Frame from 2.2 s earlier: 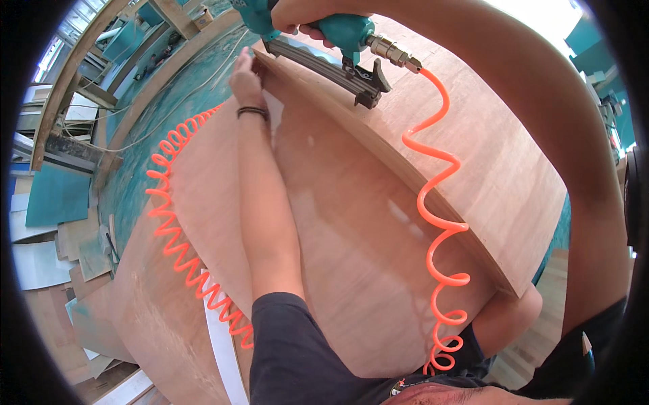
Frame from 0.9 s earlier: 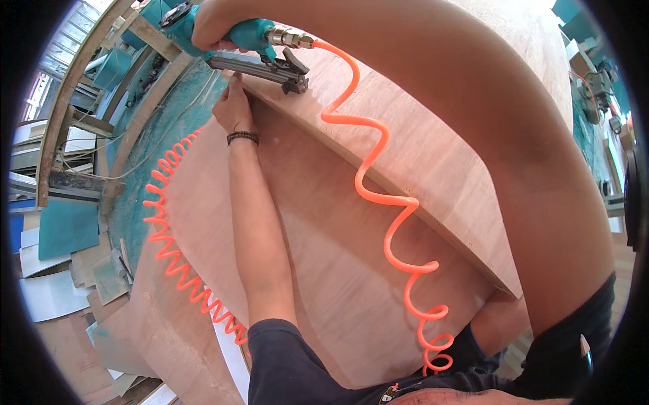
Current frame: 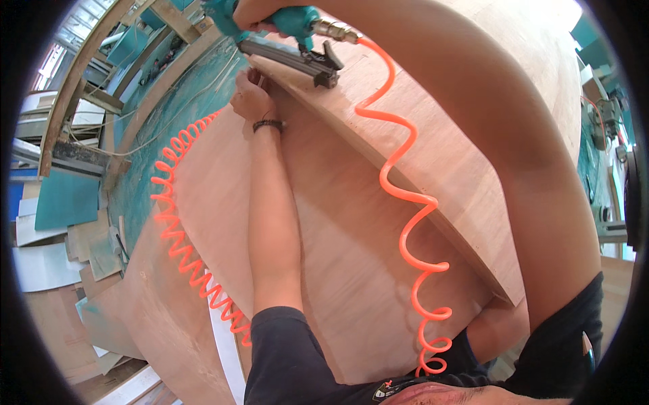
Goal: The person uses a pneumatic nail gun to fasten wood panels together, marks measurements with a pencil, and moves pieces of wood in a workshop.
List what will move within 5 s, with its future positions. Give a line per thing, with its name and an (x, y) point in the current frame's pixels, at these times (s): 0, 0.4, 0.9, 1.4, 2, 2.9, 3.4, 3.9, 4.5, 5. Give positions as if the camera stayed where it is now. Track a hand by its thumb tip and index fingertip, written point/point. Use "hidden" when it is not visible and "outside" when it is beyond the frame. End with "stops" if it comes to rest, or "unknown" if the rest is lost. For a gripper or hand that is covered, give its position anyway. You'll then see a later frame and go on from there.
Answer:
teal pneumatic nail gun: (272, 32) (287, 38) (308, 41) (361, 69) (357, 72) (403, 102) (398, 102) (365, 83) (340, 63) (412, 76)
orange coiled air hose: (421, 253) (436, 254) (445, 261) (465, 290) (459, 296) (475, 318) (476, 318) (459, 302) (458, 286) (482, 302)
left hand: (239, 68)/(252, 62) (229, 79)/(234, 70) (228, 74)/(244, 62) (230, 71)/(249, 61) (230, 72)/(249, 61) (230, 72)/(249, 59) (231, 71)/(251, 60) (232, 70)/(253, 60) (231, 71)/(251, 61) (240, 62)/(260, 57)
right hand: (263, 19)/(266, 22) (269, 24)/(278, 32) (279, 27)/(292, 31) (334, 52)/(351, 52) (337, 59)/(354, 61) (392, 86)/(411, 94) (387, 85)/(405, 91) (348, 67)/(372, 69) (317, 51)/(332, 53) (398, 73)/(407, 71)

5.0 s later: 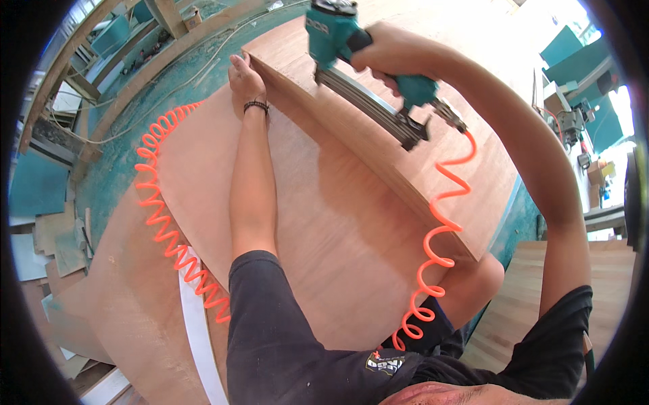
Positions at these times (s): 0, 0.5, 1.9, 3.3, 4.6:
teal pneumatic nail gun: (367, 71) (444, 119) (430, 112) (420, 116) hidden
orange coiled air hose: (438, 248) (450, 293) (405, 334) (409, 339) hidden
left hand: (227, 57)/(241, 57) (250, 82)/(267, 79) (426, 254)/(430, 235) (342, 294)/(325, 279) outside/(326, 395)
right hand: (357, 68)/(364, 68) (445, 117)/(445, 115) (428, 121)/(425, 128) (420, 119)/(415, 111) unknown

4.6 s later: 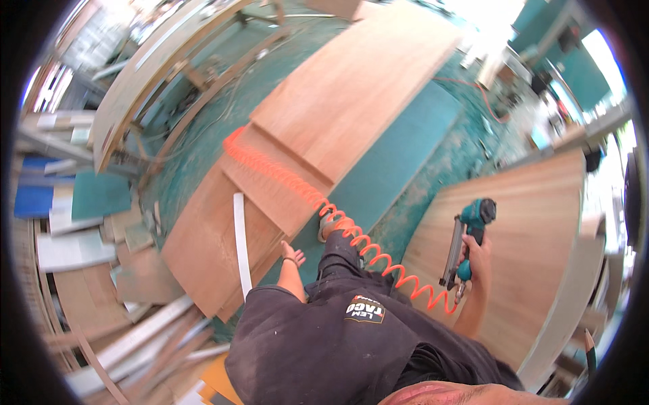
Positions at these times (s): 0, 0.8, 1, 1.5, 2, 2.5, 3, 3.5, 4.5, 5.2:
teal pneumatic nail gun: (467, 238) (496, 197) (502, 156) (497, 83) (509, 78) (498, 44) (487, 20) (480, 32) (414, 65) (419, 57)
orange coiled air hose: (340, 225) (350, 178) (382, 125) (447, 65) (429, 86) (431, 16) (440, 49) (461, 54) (418, 93) (412, 106)
left hand: (281, 238)/(291, 248) (251, 139)/(272, 140) (271, 68)/(284, 73) (463, 39)/(448, 20) (412, 88)/(395, 105) outside/(422, 2) (456, 45)/(439, 52) (462, 115)/(456, 128) (399, 107)/(389, 101) (396, 104)/(388, 101)
right hand: (465, 236)/(468, 233) (495, 200)/(494, 189) (501, 159)/(497, 153) (499, 86)/(495, 79) (508, 77)/(505, 73) (497, 43)/(496, 42) (487, 21)/(484, 18) (486, 34)/(473, 28) (419, 62)/(411, 63) (417, 56)/(416, 53)

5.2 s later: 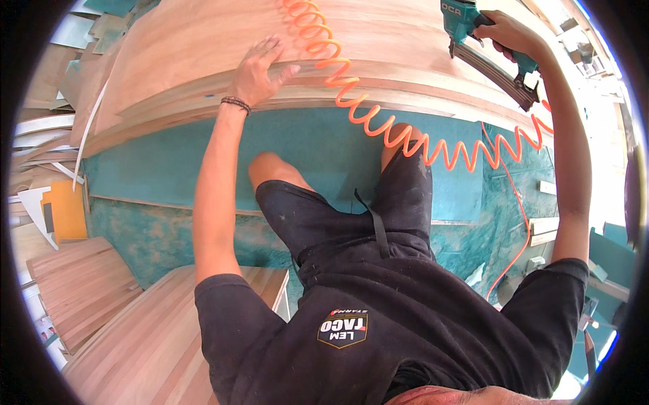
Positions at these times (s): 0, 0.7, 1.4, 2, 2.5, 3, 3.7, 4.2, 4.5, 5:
teal pneumatic nail gun: (485, 43) (491, 54) (480, 88) (409, 45) (403, 39) (395, 33) (326, 28) (329, 28) (306, 27) (265, 34)
orange coiled air hose: (360, 109) (335, 113) (329, 120) (329, 112) (332, 111) (318, 115) (281, 112) (287, 119) (271, 117) (252, 115)
left hand: (296, 64)/(284, 45) (334, 70)/(316, 32) (335, 63)/(336, 37) (336, 63)/(335, 39) (338, 65)/(337, 38) (313, 65)/(309, 35) (256, 68)/(255, 43) (257, 69)/(257, 45) (232, 74)/(232, 50) (224, 76)/(221, 53)
right hand: (479, 30)/(484, 29) (482, 38)/(489, 43) (484, 103)/(484, 102) (414, 51)/(425, 47) (411, 41)/(411, 31) (401, 36)/(404, 31) (331, 28)/(337, 31) (335, 28)/(341, 23) (309, 31)/(316, 29) (263, 37)/(276, 33)

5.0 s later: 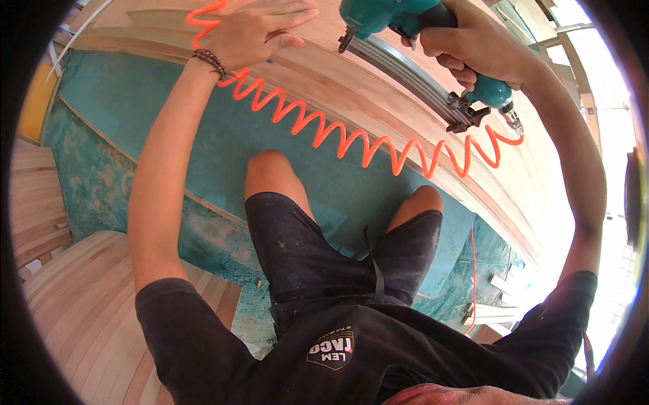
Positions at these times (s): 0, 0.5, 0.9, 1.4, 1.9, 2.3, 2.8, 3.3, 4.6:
teal pneumatic nail gun: (421, 46) (403, 26) outside outside outside outside outside outside (467, 162)
orange coiled air hose: (324, 130) (293, 122) (260, 112) (233, 96) (203, 91) (194, 89) (180, 93) (176, 95) (182, 94)
left hand: (299, 42)/(315, 10) (248, 24)/outside (225, 22)/outside (201, 17)/outside (171, 14)/outside (159, 15)/outside (148, 13)/outside (144, 19)/outside (139, 34)/(139, 38)
right hand: (418, 47)/(432, 56) (406, 32)/(410, 34) outside outside outside outside outside outside (463, 162)/(464, 157)

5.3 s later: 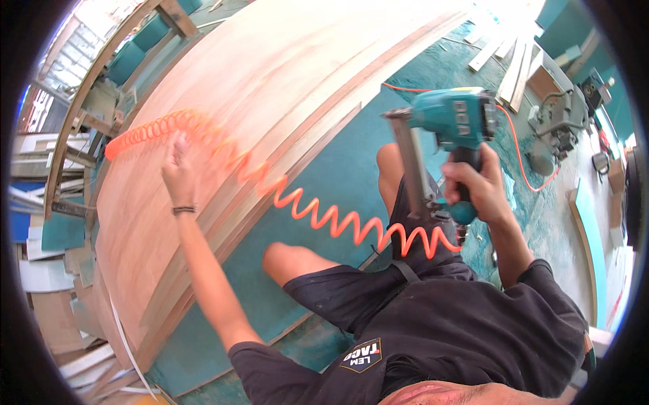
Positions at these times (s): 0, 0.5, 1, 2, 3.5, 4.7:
teal pneumatic nail gun: (446, 147) (535, 152) (466, 94) (433, 76) (401, 20) (375, 30)
orange coiled air hose: (259, 174) (255, 177) (310, 169) (347, 152) (335, 131) (335, 151)
left hand: (171, 147)/(170, 138) (186, 159)/(181, 153) (298, 107)/(282, 86) (290, 108)/(270, 88) (356, 52)/(346, 38) (292, 99)/(282, 82)
right hand: (441, 169)/(445, 163) (543, 164)/(536, 161) (470, 108)/(473, 108) (434, 81)/(435, 81) (390, 13)/(394, 15) (362, 28)/(367, 28)

